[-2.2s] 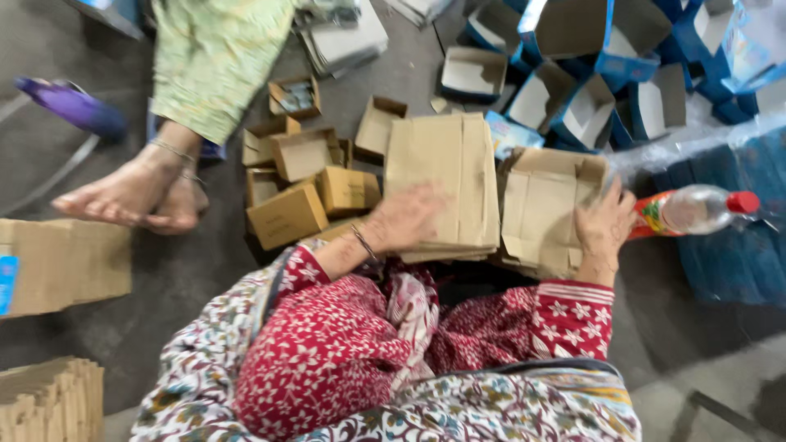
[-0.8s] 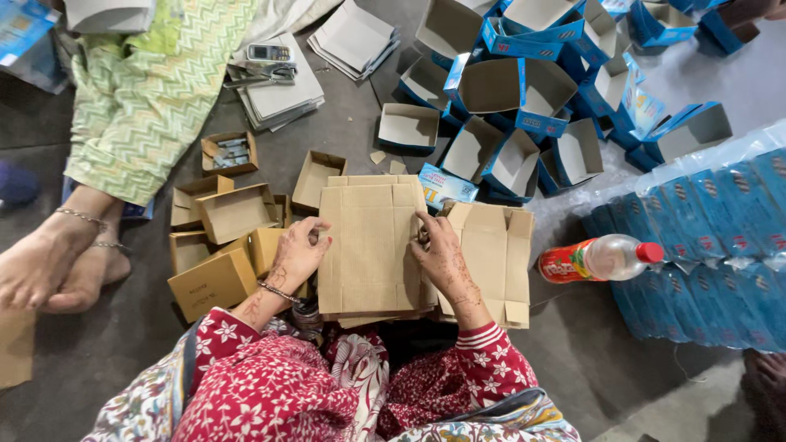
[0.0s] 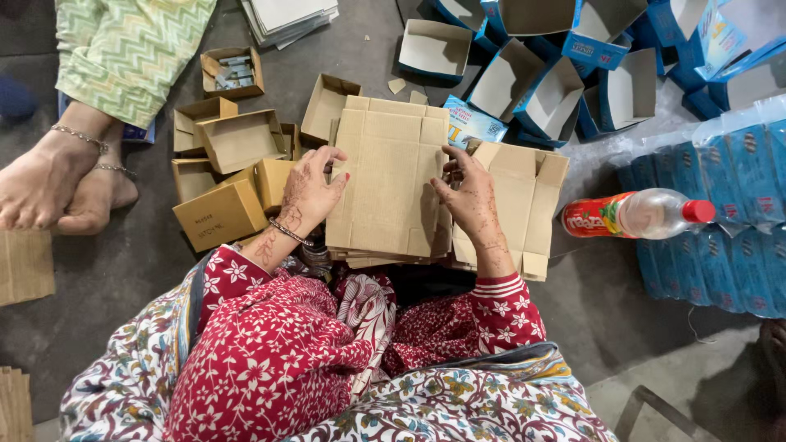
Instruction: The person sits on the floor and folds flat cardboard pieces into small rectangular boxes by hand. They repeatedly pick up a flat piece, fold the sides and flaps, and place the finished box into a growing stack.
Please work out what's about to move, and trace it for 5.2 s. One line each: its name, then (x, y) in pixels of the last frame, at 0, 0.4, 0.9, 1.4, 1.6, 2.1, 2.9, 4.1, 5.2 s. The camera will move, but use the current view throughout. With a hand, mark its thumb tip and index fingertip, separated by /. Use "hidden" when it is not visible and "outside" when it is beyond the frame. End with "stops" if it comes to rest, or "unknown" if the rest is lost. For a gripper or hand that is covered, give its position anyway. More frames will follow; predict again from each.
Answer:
flat brown cardboard box blank: (388, 179) (400, 187) (445, 138) (429, 153) (441, 152) (475, 140) (406, 183) (389, 197) (408, 208)
left hand: (344, 175)/(340, 155) (357, 183)/(351, 169) (369, 151)/(367, 131) (378, 149)/(375, 122) (381, 149)/(374, 103) (402, 159)/(415, 104) (367, 144)/(366, 142) (359, 144)/(360, 137) (380, 144)/(383, 136)
right hand: (433, 182)/(443, 147) (447, 183)/(455, 150) (493, 170)/(508, 148) (457, 174)/(455, 165) (468, 171)/(472, 157) (464, 162)/(491, 138) (458, 185)/(474, 136) (435, 167)/(440, 128) (443, 152)/(444, 140)

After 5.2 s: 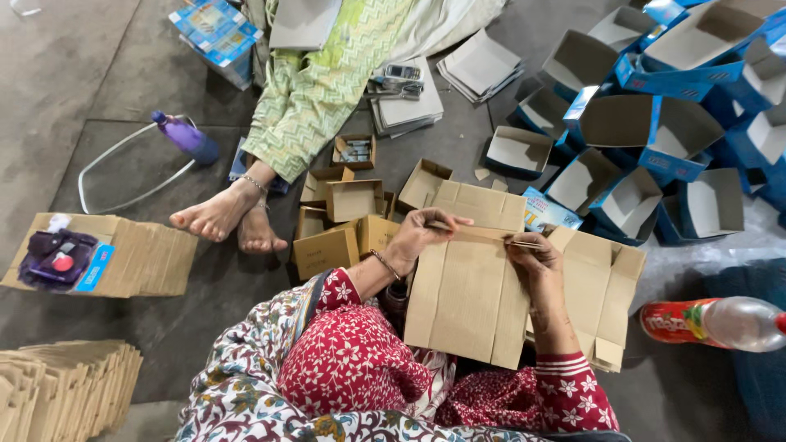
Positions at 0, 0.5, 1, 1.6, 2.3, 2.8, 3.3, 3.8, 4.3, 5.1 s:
flat brown cardboard box blank: (470, 290) (527, 219) (487, 171) (481, 286) (473, 289) (468, 308) (475, 299) (454, 316) (504, 267) (665, 300)
left hand: (456, 233)/(459, 227) (441, 201)/(446, 184) (451, 192)/(454, 182) (461, 247)/(462, 245) (451, 234)/(453, 213) (449, 245)/(445, 247) (443, 241)/(456, 222) (448, 267)/(470, 261) (425, 213)/(421, 158) (437, 312)/(474, 283)
right hand: (514, 249)/(516, 238) (579, 245)/(589, 223) (494, 263)/(516, 226) (538, 278)/(545, 241) (531, 273)/(532, 263) (521, 270)/(525, 264) (526, 267)/(529, 249) (489, 288)/(466, 266) (551, 281)/(575, 229) (640, 285)/(664, 246)

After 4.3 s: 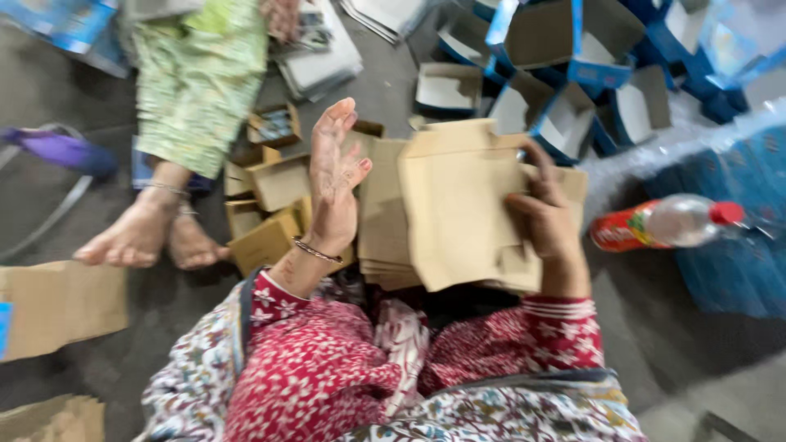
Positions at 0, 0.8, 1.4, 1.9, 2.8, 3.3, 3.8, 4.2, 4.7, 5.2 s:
flat brown cardboard box blank: (464, 203) (623, 195) (593, 202) (526, 222) (535, 215) stops
flat brown cardboard box blank: (386, 203) (386, 203) (386, 203) (386, 203) (386, 203) (386, 203) (386, 203) (386, 203) (386, 203) (409, 198)
left hand: (365, 162)/(346, 99) (408, 264)/(438, 226) (411, 273)/(442, 232) (411, 269)/(441, 230) (419, 267)/(446, 227) (413, 268)/(443, 229) (410, 229)/(419, 193) (390, 202)/(379, 165) (390, 205)/(379, 170) (387, 204)/(378, 179)
right hand: (513, 205)/(527, 145) (598, 188)/(615, 143) (616, 190)/(648, 153) (543, 209)/(594, 174) (601, 178)/(682, 110) unknown

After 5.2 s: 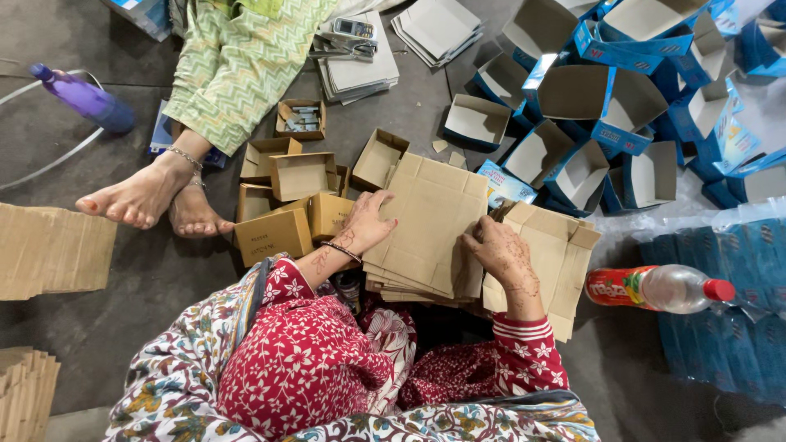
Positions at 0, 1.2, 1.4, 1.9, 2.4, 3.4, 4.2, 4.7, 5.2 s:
flat brown cardboard box blank: (426, 223) (425, 225) (429, 226) (429, 226) (429, 226) (461, 201) (493, 205) (471, 203) (433, 231)
left hand: (394, 221)/(390, 195) (387, 222)/(386, 208) (390, 224)/(390, 212) (390, 226)/(389, 212) (389, 222)/(389, 210) (401, 197)/(400, 177) (432, 231)/(438, 194) (409, 209)/(414, 163) (394, 212)/(410, 150)
right hand: (464, 238)/(479, 235) (464, 233)/(478, 234) (469, 232)/(482, 235) (488, 221)/(496, 207) (466, 230)/(478, 216) (486, 224)/(495, 207) (502, 216)/(515, 200) (480, 230)/(496, 214) (479, 242)/(485, 205)

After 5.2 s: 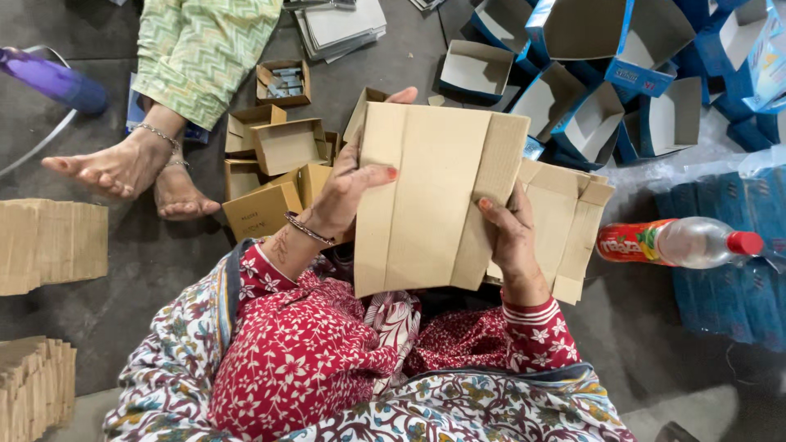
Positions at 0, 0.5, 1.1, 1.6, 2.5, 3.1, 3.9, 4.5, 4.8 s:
flat brown cardboard box blank: (436, 196) (432, 231) (425, 222) (430, 226) (537, 103) (431, 171) (436, 232) stops
left hand: (391, 179)/(405, 105) (399, 201)/(427, 149) (402, 158)/(413, 133) (405, 162)/(409, 142) (415, 177)/(418, 124) (372, 145)/(370, 128) (400, 186)/(398, 172) (397, 180)/(401, 157) (397, 188)/(420, 134)
right hand: (488, 204)/(492, 162) (500, 202)/(495, 163) (485, 190)/(489, 151) (495, 186)/(501, 176) (569, 162)/(560, 148) (511, 187)/(494, 165) (499, 203)/(504, 194) (487, 194)/(492, 184) (492, 192)/(491, 183)

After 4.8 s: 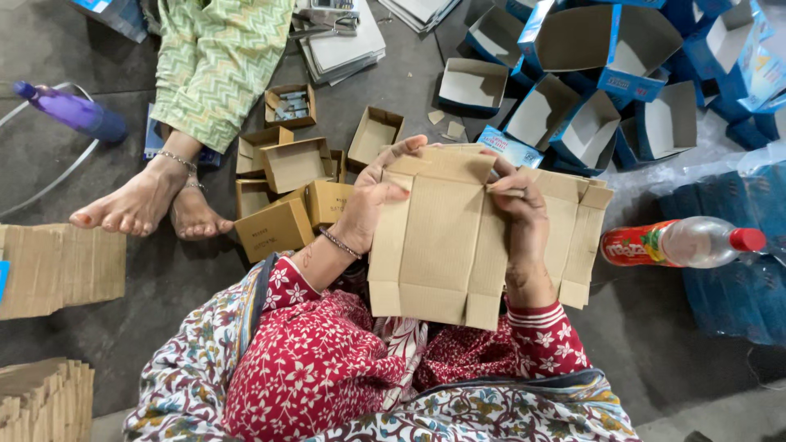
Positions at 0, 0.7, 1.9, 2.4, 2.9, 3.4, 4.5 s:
flat brown cardboard box blank: (442, 236) (450, 211) (555, 224) stops
left hand: (405, 198)/(424, 146) (407, 190)/(402, 129) outside unknown
right hand: (497, 199)/(495, 190) (502, 200)/(521, 142) (592, 206)/(621, 181) (610, 194)/(633, 174) (461, 203)/(470, 179) (461, 205)/(473, 170) (459, 204)/(466, 177)

